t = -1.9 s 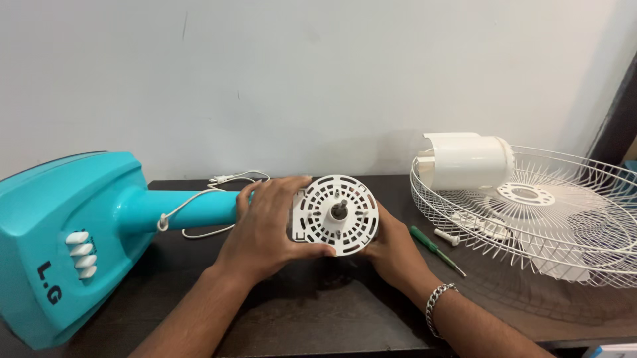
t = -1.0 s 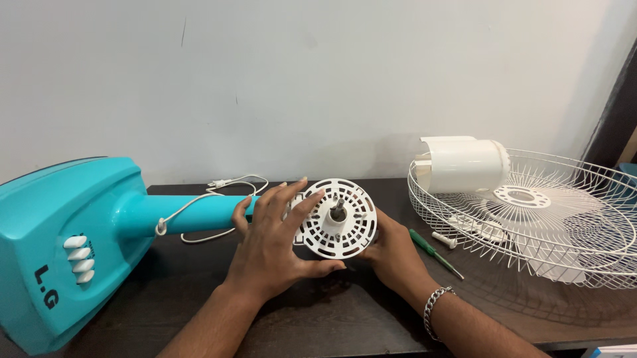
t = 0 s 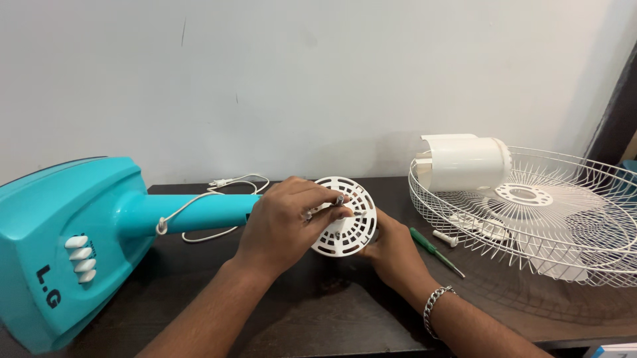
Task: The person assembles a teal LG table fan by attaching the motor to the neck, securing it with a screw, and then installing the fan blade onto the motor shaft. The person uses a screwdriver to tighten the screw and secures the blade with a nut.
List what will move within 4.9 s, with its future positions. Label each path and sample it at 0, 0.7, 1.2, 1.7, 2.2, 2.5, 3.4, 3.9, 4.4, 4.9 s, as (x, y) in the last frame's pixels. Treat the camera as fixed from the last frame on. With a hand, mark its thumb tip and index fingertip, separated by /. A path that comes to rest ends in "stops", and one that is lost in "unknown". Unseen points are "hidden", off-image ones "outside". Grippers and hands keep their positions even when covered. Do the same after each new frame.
green-handled screwdriver: (433, 251) (433, 251) (433, 251) (416, 236) (406, 201) (392, 181) (377, 176) (383, 177) (376, 176) (371, 168)
left hand: (350, 214)/(341, 200) (346, 208)/(334, 197) (345, 208)/(332, 195) (350, 210)/(326, 194) (351, 211)/(316, 187) (352, 213)/(315, 187) (353, 217)/(317, 186) (356, 224)/(314, 178) (350, 210)/(332, 201) (350, 206)/(337, 201)
right hand: (346, 247)/(351, 216) (330, 258)/(364, 181) (338, 254)/(369, 179) (403, 245)/(411, 221) (402, 210)/(404, 221) (356, 184)/(368, 194) (345, 190)/(368, 187) (348, 193)/(373, 184) (345, 187)/(367, 182) (342, 184)/(363, 179)

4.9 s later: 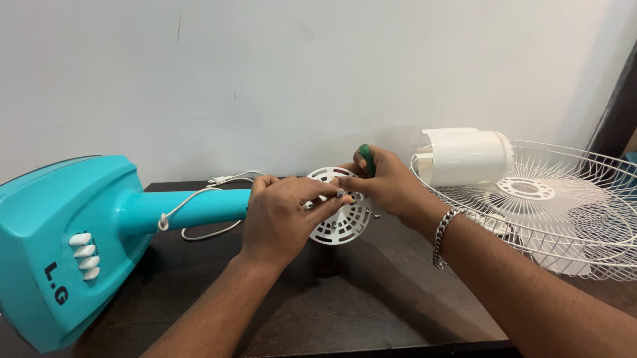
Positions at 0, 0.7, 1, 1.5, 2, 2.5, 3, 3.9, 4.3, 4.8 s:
green-handled screwdriver: (368, 164) (366, 168) (375, 155) (366, 143) (361, 151) (346, 161) (338, 172) (368, 183) (375, 185) (359, 229)
left hand: (348, 202)/(336, 198) (345, 201)/(335, 197) (342, 193)/(328, 192) (338, 192)/(326, 188) (343, 195)/(287, 160) (345, 201)/(289, 161) (350, 217)/(323, 180) (348, 214)/(311, 169) stops
right hand: (340, 181)/(361, 175) (339, 183)/(363, 179) (353, 159)/(366, 166) (370, 132)/(367, 132) (359, 142)/(357, 142) (342, 163)/(340, 148) (345, 164)/(324, 138) (376, 166)/(369, 150) (353, 194)/(353, 184) (330, 243)/(342, 233)

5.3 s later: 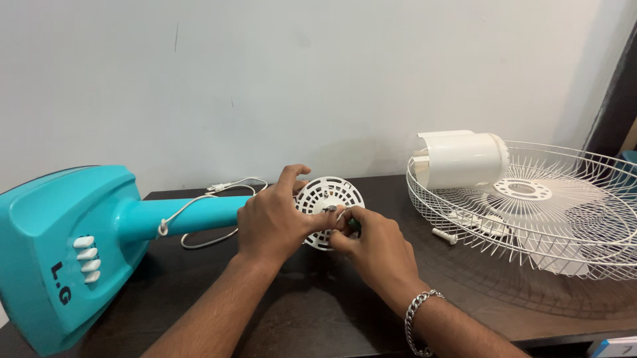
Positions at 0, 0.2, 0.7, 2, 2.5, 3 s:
green-handled screwdriver: (353, 225) (366, 221) hidden (366, 192) stops
left hand: (348, 217)/(305, 174) (345, 217)/(302, 173) (340, 210)/(310, 188) (336, 209)/(324, 199) stops
right hand: (336, 239)/(341, 226) (344, 232)/(350, 228) (399, 234)/(406, 226) (334, 190)/(333, 200) stops

